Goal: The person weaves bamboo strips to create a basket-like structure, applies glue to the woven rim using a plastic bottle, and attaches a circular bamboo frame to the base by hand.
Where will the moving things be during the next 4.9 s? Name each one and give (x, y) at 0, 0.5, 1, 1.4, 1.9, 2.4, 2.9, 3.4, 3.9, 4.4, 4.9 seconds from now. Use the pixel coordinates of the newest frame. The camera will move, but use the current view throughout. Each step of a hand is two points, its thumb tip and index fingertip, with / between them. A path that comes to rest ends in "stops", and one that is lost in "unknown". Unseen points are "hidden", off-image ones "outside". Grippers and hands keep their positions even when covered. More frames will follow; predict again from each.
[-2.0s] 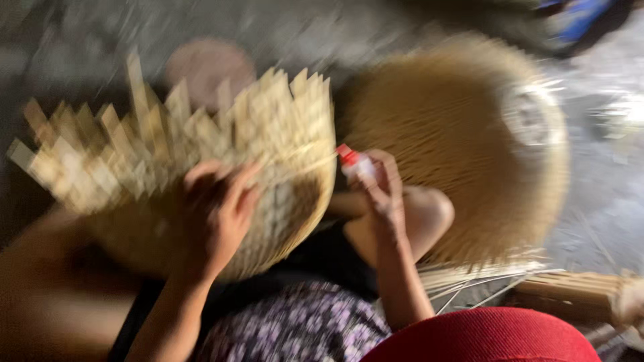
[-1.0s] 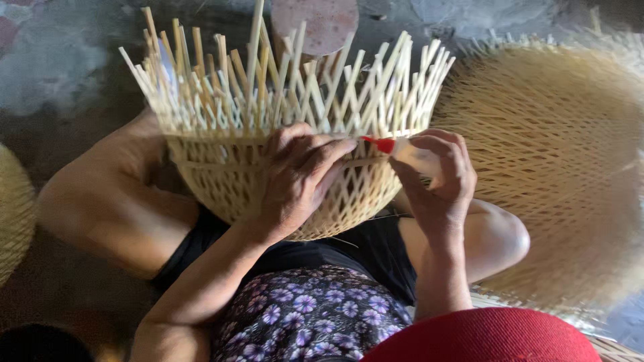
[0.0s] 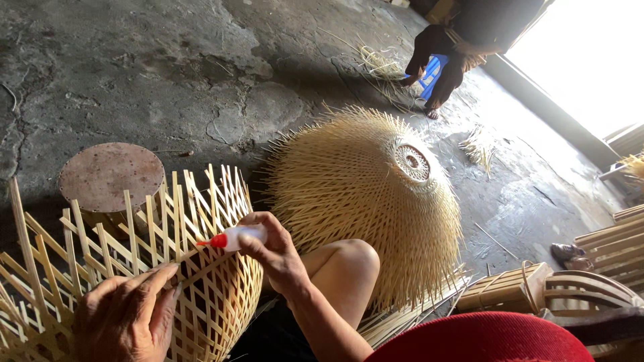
open-weave bamboo basket: (126, 282) (125, 284) (127, 284) (123, 283) (115, 307) (122, 312) (117, 316) (116, 319) (117, 313) (169, 294) (167, 294)
white glue bottle with red nozzle: (240, 237) (252, 237) (252, 239) (251, 235) (266, 241) (240, 253) (232, 257) (244, 250) (351, 234) (351, 320) hidden
left hand: (177, 296)/(167, 269) (182, 298)/(170, 269) (182, 300)/(172, 268) (181, 297)/(168, 268) (191, 293)/(182, 272) (183, 309)/(178, 287) (188, 309)/(177, 290) (185, 307)/(177, 293) (159, 322)/(153, 309) (123, 341)/(112, 321) (152, 330)/(142, 312)
right hand: (244, 240)/(239, 224) (262, 230)/(257, 219) (264, 230)/(257, 219) (262, 231)/(254, 214) (270, 236)/(274, 218) (234, 257)/(249, 235) (222, 263)/(235, 238) (239, 253)/(251, 236) (367, 232)/(346, 219) (342, 332)/(341, 315) (311, 337)/(315, 326)

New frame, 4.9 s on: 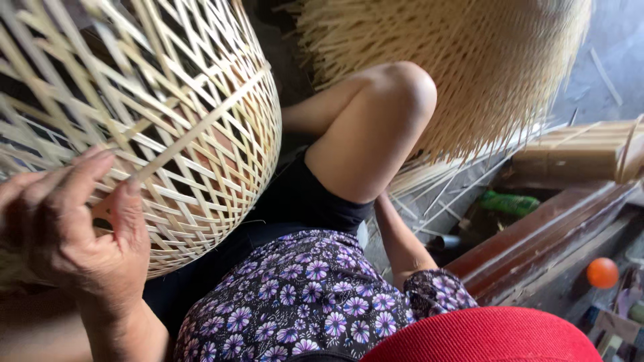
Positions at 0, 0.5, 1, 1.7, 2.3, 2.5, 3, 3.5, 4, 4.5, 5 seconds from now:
open-weave bamboo basket: (136, 136) (31, 173) (46, 174) (40, 175) (43, 171) (37, 176) (47, 181) (36, 184) (31, 179) (37, 178) (53, 181)
left hand: (131, 182)/(105, 162) (139, 164)/(92, 147) (144, 171)/(98, 149) (139, 166)/(97, 145) (134, 167)/(96, 147) (136, 169)/(96, 152) (142, 170)/(105, 151) (136, 172)/(99, 154) (136, 169)/(97, 150) (138, 169)/(96, 150) (146, 173)/(107, 154)
right hand: (351, 161)/(357, 150) (425, 153)/(425, 152) (236, 128)/(225, 92) (208, 137)/(197, 72) (183, 82)/(166, 68) (121, 78)/(147, 77) (153, 67)/(149, 57) (140, 72)/(144, 66) (203, 101)/(192, 58) (188, 71)/(186, 54) (175, 54)/(200, 73)

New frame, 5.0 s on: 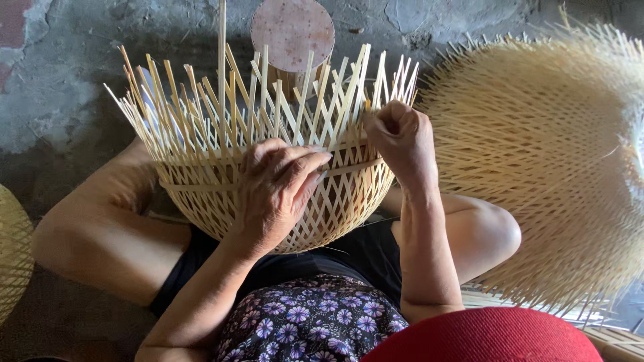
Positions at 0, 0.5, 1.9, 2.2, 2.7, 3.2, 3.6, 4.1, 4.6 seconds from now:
right hand: (370, 116)/(377, 131) (362, 122)/(362, 113) (361, 107)/(364, 106) (388, 104)/(389, 100) (391, 125)/(390, 120) (383, 110)/(383, 103) (390, 96)/(387, 100) (416, 117)/(417, 114) (376, 139)/(379, 136)

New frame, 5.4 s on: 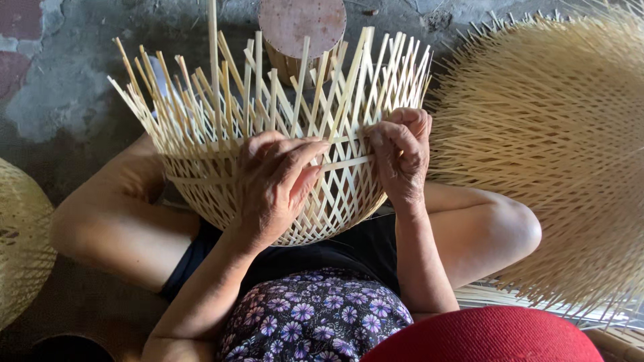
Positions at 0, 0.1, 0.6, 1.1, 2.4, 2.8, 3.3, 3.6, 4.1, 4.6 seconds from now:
open-weave bamboo basket: (277, 146) (278, 148) (279, 149) (269, 148) (269, 154) (265, 151) (269, 151) (267, 147) (263, 150) (267, 144)
left hand: (324, 166)/(321, 144) (323, 166)/(321, 144) (326, 169)/(321, 142) (318, 170)/(310, 134) (323, 167)/(323, 148) (330, 168)/(327, 148) (324, 164)/(330, 148) (327, 165)/(331, 149) (326, 161)/(332, 146) (337, 157)/(335, 144)
right hand: (372, 129)/(374, 127) (371, 131)/(374, 128) (378, 153)/(382, 147) (346, 146)/(342, 136) (323, 109)/(329, 107) (326, 118)/(337, 93) (309, 111)/(308, 94) (321, 117)/(324, 106) (300, 128)/(291, 99) (310, 104)/(315, 94)

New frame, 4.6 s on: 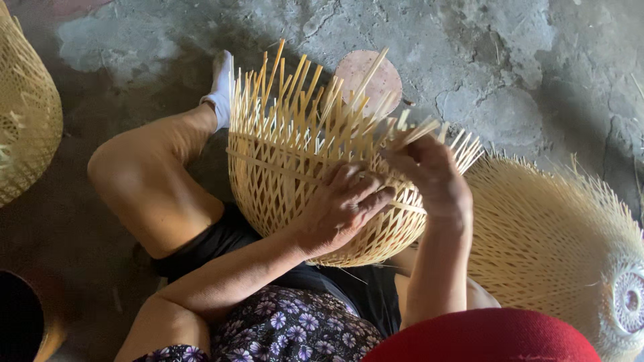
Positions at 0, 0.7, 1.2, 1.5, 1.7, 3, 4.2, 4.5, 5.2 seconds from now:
open-weave bamboo basket: (334, 171) (335, 171) (333, 167) (333, 167) (331, 167) (330, 170) (333, 169) (320, 175) (338, 173)
left hand: (384, 204)/(390, 193) (386, 205)/(397, 193) (390, 204)/(399, 194) (392, 203)/(399, 187) (388, 198)/(399, 186) (393, 204)/(401, 191) (401, 202)/(408, 176) (394, 205)/(395, 174) (407, 206)/(416, 182)
right hand: (388, 158)/(392, 154) (366, 148)/(376, 126) (366, 142)/(383, 114) (365, 143)/(366, 122) (362, 141)/(367, 127) (352, 134)/(361, 116) (342, 136)/(355, 114) (334, 137)/(340, 124) (341, 136)/(349, 120)

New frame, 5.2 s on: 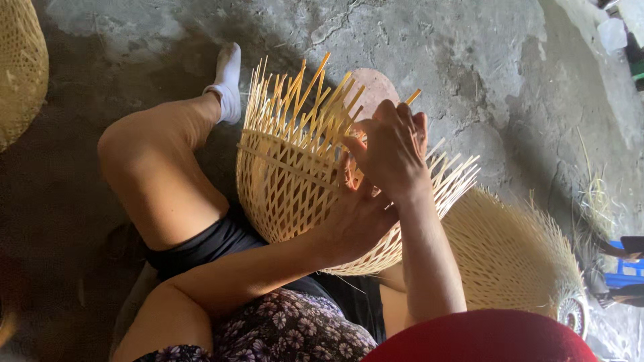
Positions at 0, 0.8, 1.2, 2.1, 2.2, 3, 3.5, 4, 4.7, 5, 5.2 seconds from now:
open-weave bamboo basket: (340, 179) (338, 173) (349, 183) (346, 179) (329, 188) (347, 170) (345, 167) (345, 168) (322, 181) (333, 185) (337, 182)
left hand: (403, 218)/(414, 197) (398, 223)/(409, 190) (393, 222)/(412, 188) (387, 219)/(408, 196) (390, 212)/(408, 190) (372, 205)/(384, 183) (367, 201)/(370, 178) (371, 204)/(375, 181) (360, 186)/(369, 175) (350, 189)/(356, 176) (354, 193)/(361, 177)
right hand: (347, 144)/(356, 129) (464, 199)/(470, 193) (426, 221)/(433, 217) (432, 238)/(429, 239) (413, 236)/(410, 234) (396, 233)/(391, 230) (396, 230)/(389, 228) (392, 230)/(385, 229) (385, 236)/(383, 231) (390, 235)/(388, 233) (392, 233)/(389, 232)

